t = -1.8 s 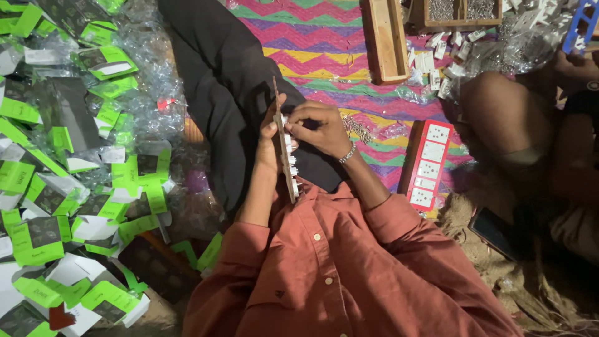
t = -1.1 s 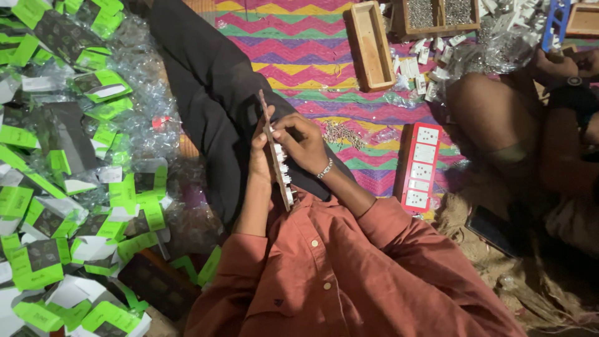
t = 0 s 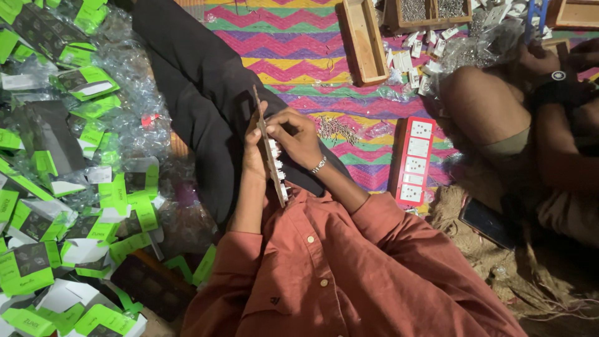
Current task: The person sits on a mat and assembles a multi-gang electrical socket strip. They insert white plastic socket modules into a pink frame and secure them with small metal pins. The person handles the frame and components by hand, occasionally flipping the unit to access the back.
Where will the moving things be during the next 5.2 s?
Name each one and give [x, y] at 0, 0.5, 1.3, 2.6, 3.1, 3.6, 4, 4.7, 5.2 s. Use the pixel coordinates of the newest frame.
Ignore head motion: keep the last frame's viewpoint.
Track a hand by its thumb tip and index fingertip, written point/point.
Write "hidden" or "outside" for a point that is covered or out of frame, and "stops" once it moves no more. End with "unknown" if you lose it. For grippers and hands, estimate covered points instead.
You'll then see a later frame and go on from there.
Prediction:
socket faceplate with white modules: [271, 150] [267, 154] [265, 152] [208, 183] [222, 185] [229, 162] [244, 146] [262, 142] [257, 141]
left hand: [256, 129]/[262, 105] [253, 136]/[259, 111] [249, 132]/[256, 107] [191, 167]/[199, 138] [206, 168]/[213, 141] [216, 147]/[222, 124] [232, 131]/[237, 110] [252, 128]/[255, 108] [248, 128]/[252, 109]
right hand: [270, 127]/[270, 125] [267, 134]/[266, 131] [264, 129]/[264, 127] [203, 167]/[207, 173] [215, 173]/[215, 166] [270, 125]/[271, 123] [289, 127]/[289, 121] [308, 118]/[307, 118] [303, 125]/[300, 121]

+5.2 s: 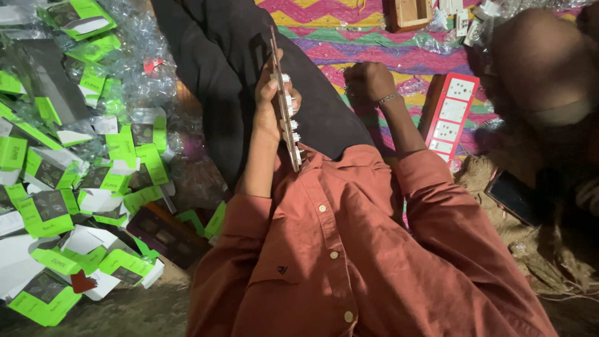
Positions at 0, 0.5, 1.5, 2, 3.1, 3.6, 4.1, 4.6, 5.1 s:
socket faceplate with white modules: [285, 102] [274, 108] [215, 155] [202, 224] [232, 278] [208, 279] [211, 269] [268, 216] [268, 220]
left hand: [275, 82]/[279, 52] [261, 88]/[266, 58] [190, 136]/[203, 97] [165, 194]/[179, 145] [200, 255]/[215, 187] [169, 254]/[187, 192] [170, 248]/[191, 182] [246, 189]/[256, 142] [246, 194]/[256, 146]
right hand: [346, 79]/[343, 73] [330, 83]/[326, 82] [211, 129]/[208, 120] [177, 212]/[172, 205] [213, 302]/[215, 291] [185, 287]/[188, 279] [181, 279]/[190, 270] [270, 213]/[264, 204] [265, 210]/[267, 206]

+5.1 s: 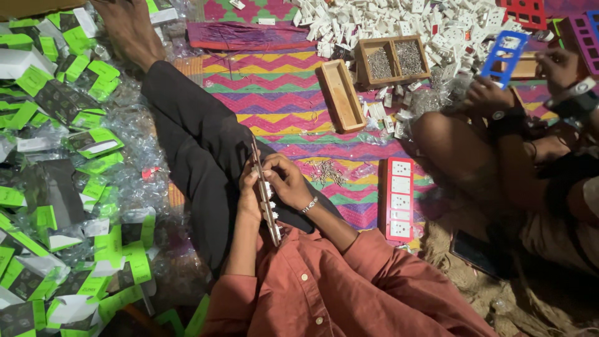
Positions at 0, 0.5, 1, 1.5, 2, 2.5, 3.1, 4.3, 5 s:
socket faceplate with white modules: [266, 192] [256, 198] [261, 199] [264, 197] [269, 194] [282, 206] [302, 190] [315, 195] [302, 216]
left hand: [255, 172]/[258, 154] [244, 177]/[248, 159] [250, 177]/[253, 159] [253, 175]/[255, 157] [259, 174]/[260, 156] [270, 183]/[272, 163] [293, 169]/[294, 151] [308, 174]/[306, 155] [294, 194]/[293, 174]
right hand: [265, 173]/[266, 172] [256, 177]/[258, 176] [262, 179]/[262, 177] [265, 180]/[265, 178] [272, 178]/[271, 174] [285, 185]/[286, 182] [309, 168]/[310, 168] [331, 177]/[329, 173] [312, 197]/[310, 195]

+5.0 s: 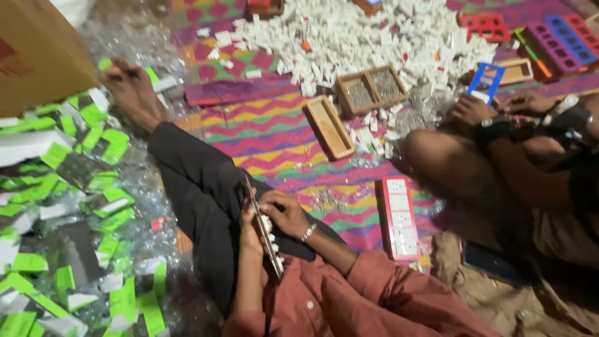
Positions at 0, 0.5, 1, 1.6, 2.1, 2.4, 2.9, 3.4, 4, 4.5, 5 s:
socket faceplate with white modules: [264, 227] [267, 209] [262, 217] [261, 220] [263, 218] [262, 220] [262, 224] [260, 225] [255, 229] stops
left hand: [251, 207]/[252, 190] [254, 189]/[256, 173] [249, 198]/[250, 181] [250, 201]/[251, 186] [253, 200]/[253, 185] [252, 201]/[253, 186] [249, 205]/[251, 190] [246, 205]/[249, 189] [241, 209]/[243, 195] stops
right hand: [264, 206]/[262, 204] [267, 186]/[267, 183] [259, 196]/[258, 194] [258, 198]/[258, 197] [259, 196]/[260, 196] [257, 198]/[259, 197] [259, 206]/[257, 202] [255, 206]/[257, 202] [250, 210]/[250, 207] stops

